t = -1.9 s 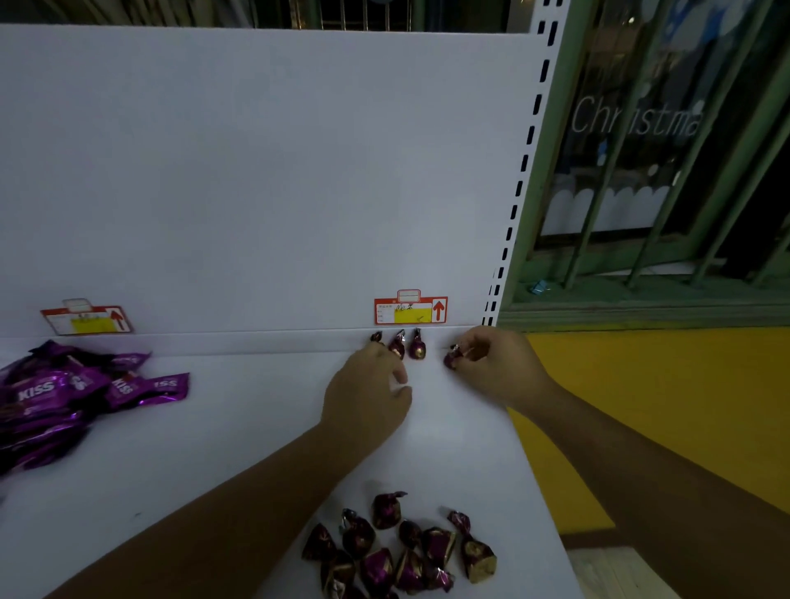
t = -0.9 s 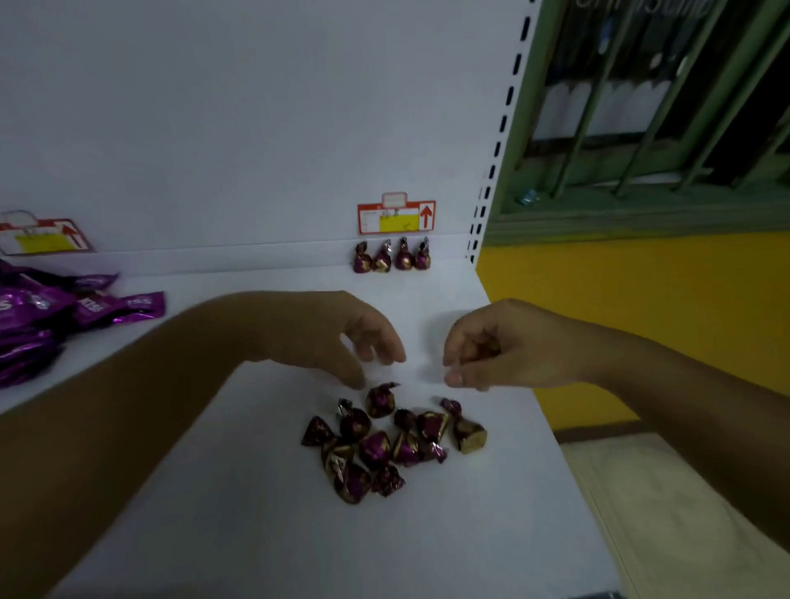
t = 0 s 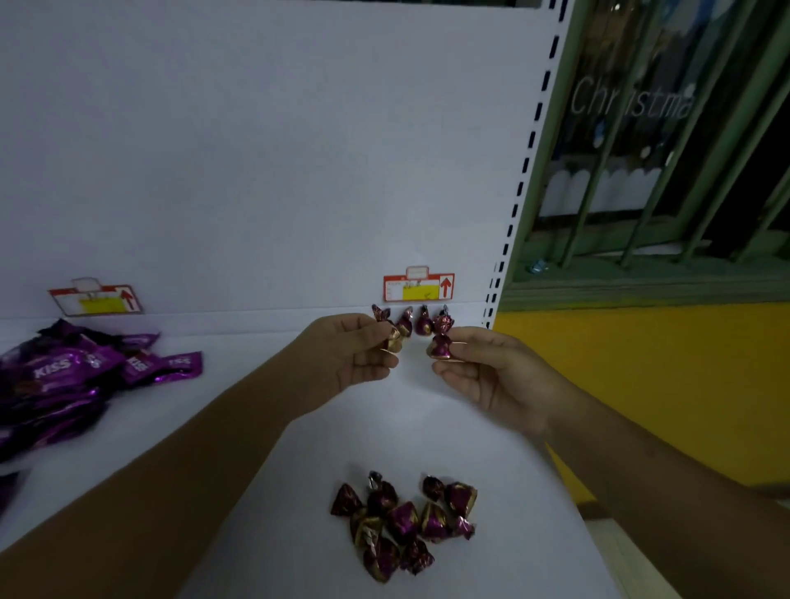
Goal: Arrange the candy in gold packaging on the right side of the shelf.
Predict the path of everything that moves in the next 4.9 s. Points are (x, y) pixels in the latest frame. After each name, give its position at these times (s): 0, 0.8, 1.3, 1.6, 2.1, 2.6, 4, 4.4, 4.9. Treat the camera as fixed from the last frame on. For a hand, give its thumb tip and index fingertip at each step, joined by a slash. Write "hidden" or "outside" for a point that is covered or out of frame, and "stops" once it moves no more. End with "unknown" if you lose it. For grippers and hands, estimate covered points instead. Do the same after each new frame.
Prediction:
gold and maroon wrapped candy: (441, 345) (415, 341) (403, 336) stops
gold and maroon wrapped candy: (458, 497) (458, 497) (458, 497) (458, 497) (458, 497) (468, 443) (424, 329) stops
gold and maroon wrapped candy: (436, 521) (436, 521) (436, 521) (436, 521) (436, 521) (436, 521) (411, 342) (424, 346) (445, 330)
left hand: (388, 330)/(393, 336) (380, 345)/(375, 330) (386, 340)/(378, 329) (383, 337)/(377, 324) (402, 388)/(398, 371) (446, 515)/(451, 484) (406, 367)/(414, 337) (432, 357)/(419, 341) (377, 339)/(374, 329)
right hand: (446, 354)/(440, 337) (412, 340)/(412, 330) (409, 335)/(407, 329) (410, 334)/(407, 327) (409, 400)/(426, 401) (472, 467)/(462, 446) (420, 351)/(420, 335) (417, 364)/(417, 347) (441, 333)/(445, 334)

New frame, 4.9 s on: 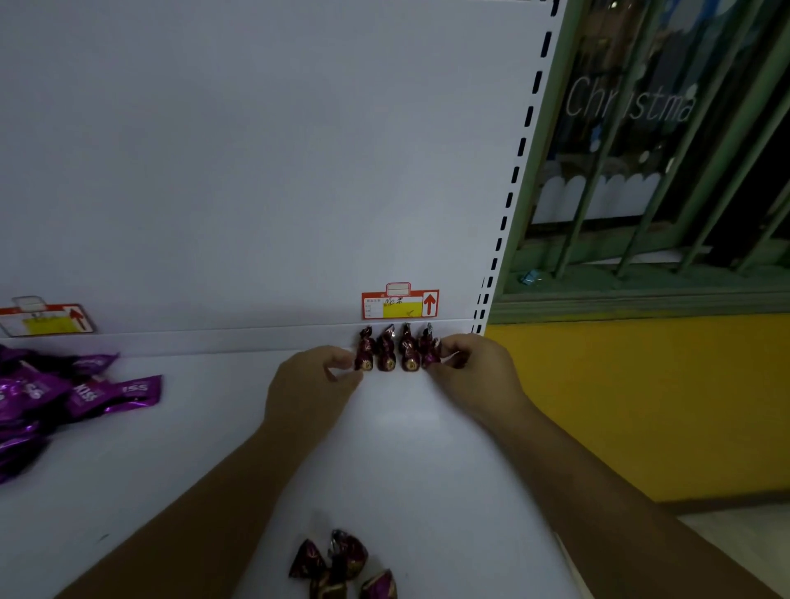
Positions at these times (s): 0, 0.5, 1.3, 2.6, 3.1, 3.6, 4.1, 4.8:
gold and maroon wrapped candy: (347, 552) (347, 552) (345, 534) (352, 381) (359, 372) stops
gold and maroon wrapped candy: (379, 587) (379, 587) (434, 476) (397, 387) (387, 375) (384, 370) stops
gold and maroon wrapped candy: (321, 579) (321, 579) (321, 579) (321, 579) (321, 579) (321, 579) (326, 566) (387, 402)
gold and maroon wrapped candy: outside outside outside outside outside outside (359, 592) (441, 382)
left hand: (356, 366)/(354, 353) (371, 383)/(361, 366) (359, 500)/(363, 504) (362, 393)/(347, 368) (363, 381)/(356, 367) (330, 441)/(339, 408) outside/(339, 563) (387, 426)/(398, 394)
right hand: (425, 358)/(429, 361) (428, 358)/(434, 358) (436, 487)/(424, 464) (391, 401)/(395, 382) (386, 384)/(393, 379) (371, 441)/(375, 442) outside/(366, 592) (439, 393)/(439, 381)

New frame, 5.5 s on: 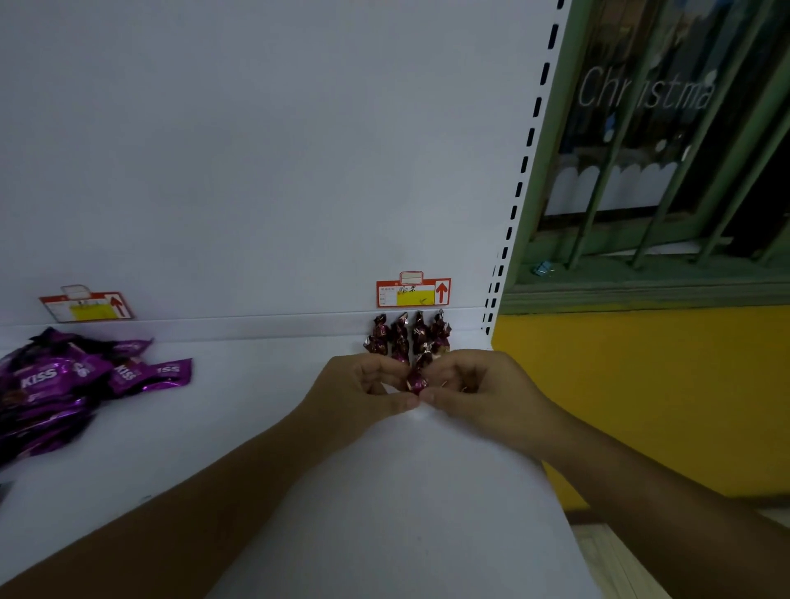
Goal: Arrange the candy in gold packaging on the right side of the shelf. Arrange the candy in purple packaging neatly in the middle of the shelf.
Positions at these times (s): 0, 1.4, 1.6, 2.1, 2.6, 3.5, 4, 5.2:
gold and maroon wrapped candy: (417, 378) (426, 355) (426, 354) (426, 356) (426, 352) (423, 354) (423, 354) hidden
left hand: (416, 399)/(412, 377) (406, 364)/(373, 352) (406, 359)/(373, 353) (401, 359)/(367, 330) (406, 357)/(376, 349) (400, 354)/(373, 358) (403, 359)/(375, 364) outside
right hand: (418, 396)/(419, 384) (424, 362)/(454, 355) (423, 360)/(453, 352) (427, 365)/(446, 334) (422, 362)/(437, 349) (436, 359)/(438, 330) (437, 364)/(454, 346) outside/(33, 503)

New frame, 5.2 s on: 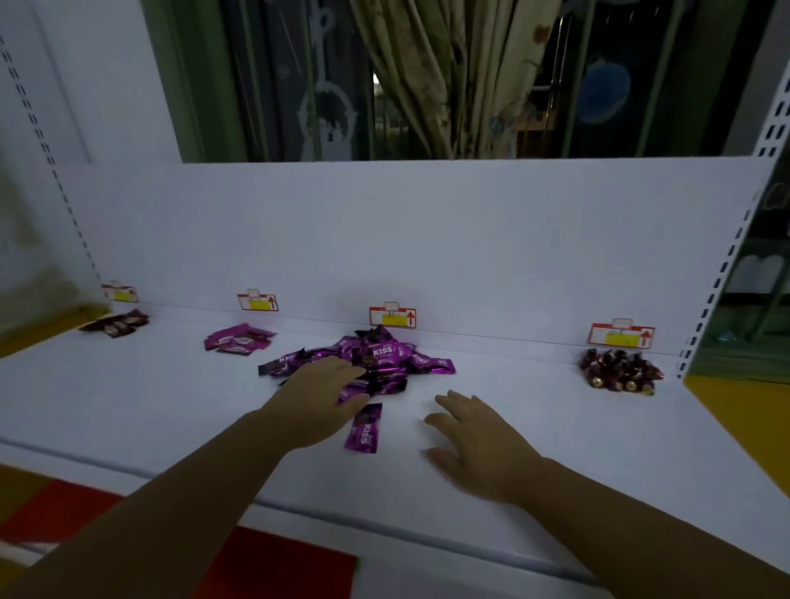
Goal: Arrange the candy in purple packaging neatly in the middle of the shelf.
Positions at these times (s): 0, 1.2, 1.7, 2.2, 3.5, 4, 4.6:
pile of purple KISS packets: (364, 367) (358, 391) (390, 435) (417, 466) (434, 448) stops
purple KISS candy packet: (283, 364) (283, 364) (283, 364) (283, 364) (335, 340) (342, 351) (344, 345)
purple KISS candy packet: hidden hidden (401, 353) (401, 353) (396, 331) (390, 336) (388, 354)
left hand: (369, 390)/(367, 360) (363, 363)/(376, 334) (398, 405)/(412, 363) (429, 431)/(443, 382) (334, 325)/(346, 330) (341, 340)/(347, 339) (342, 354)/(356, 349)
right hand: (428, 448)/(420, 408) (369, 344)/(378, 339) (430, 377)/(432, 362) (460, 391)/(464, 371) (391, 313)/(380, 326) (396, 338)/(374, 331) (385, 354)/(381, 353)

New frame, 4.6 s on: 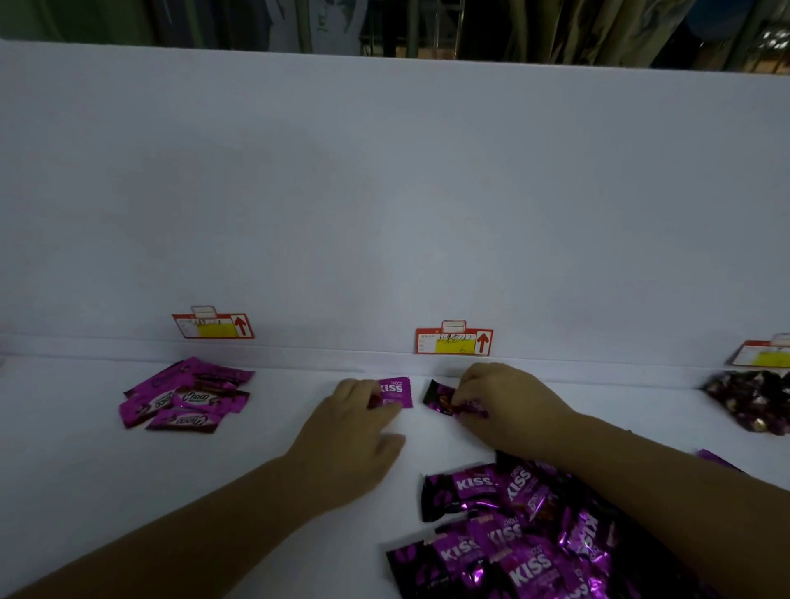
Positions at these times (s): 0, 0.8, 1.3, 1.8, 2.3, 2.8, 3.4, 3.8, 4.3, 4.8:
purple KISS candy packet: (383, 394) (370, 379) stops
purple KISS candy packet: (453, 400) (424, 380) (427, 381) (422, 381) (428, 384) stops
purple KISS candy packet: hidden hidden hidden hidden (600, 447) (614, 445) (601, 410) (557, 388) (506, 408) (466, 401)
purple KISS candy packet: hidden hidden hidden hidden (706, 481) (723, 476) (774, 427) (669, 395) (600, 383) (580, 379)
left hand: (402, 428)/(402, 398) (398, 411)/(393, 378) (397, 404)/(387, 389) (399, 403)/(391, 371) (502, 445)/(528, 444) (603, 446)/(588, 438) (587, 417)/(591, 399) (548, 397)/(553, 382) (496, 439)/(495, 417) (458, 408)/(467, 369)
right hand: (458, 407)/(443, 401) (416, 419)/(406, 378) (418, 425)/(408, 377) (414, 421)/(400, 374) (606, 403)/(590, 395) (701, 466)/(716, 462) (749, 416)/(768, 400) (678, 355)/(666, 379) (596, 393)/(593, 367) (576, 386)/(580, 370)

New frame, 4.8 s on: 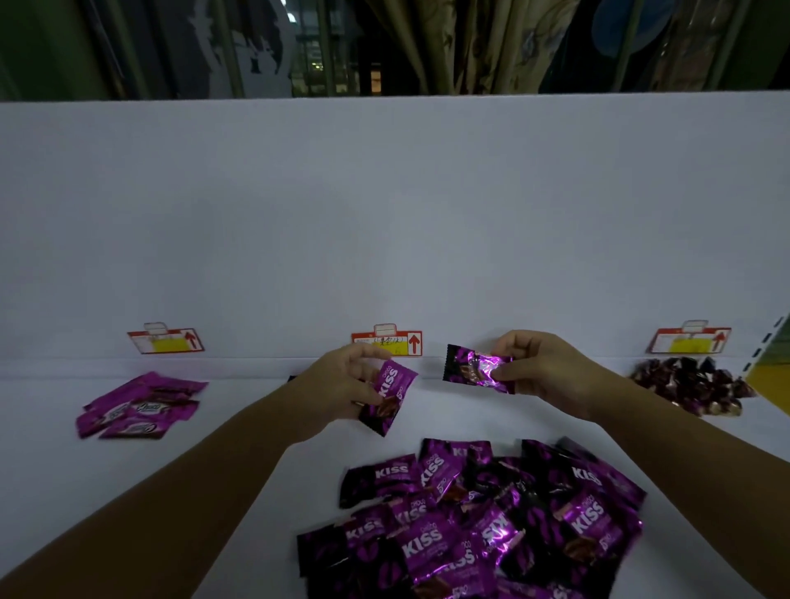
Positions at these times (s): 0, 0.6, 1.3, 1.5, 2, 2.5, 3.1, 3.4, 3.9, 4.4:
purple KISS candy packet: (386, 396) (428, 402) (422, 385) stops
purple KISS candy packet: (479, 369) (490, 394) (486, 387) (484, 385) (470, 383) stops
purple KISS candy packet: hidden hidden hidden hidden hidden (546, 462) (557, 454) (576, 449) (491, 409) (434, 386)
purple KISS candy packet: (605, 471) (605, 471) (605, 471) (605, 471) hidden hidden (605, 478) (633, 494) (618, 467) (538, 400)
left hand: (383, 404)/(394, 368) (417, 386)/(436, 376) (468, 418)/(454, 386) (469, 415)/(454, 380) (465, 415)/(446, 376) (461, 409)/(446, 376) (587, 469)/(572, 435) (577, 460)/(570, 446) (479, 414)/(489, 402) (410, 395)/(434, 377)
right hand: (494, 378)/(493, 363) (503, 396)/(502, 393) (492, 401)/(495, 391) (491, 400)/(494, 390) (481, 403)/(481, 390) (483, 397)/(476, 392) (589, 455)/(585, 437) (621, 479)/(616, 464) (601, 481)/(604, 449) (531, 384)/(509, 394)

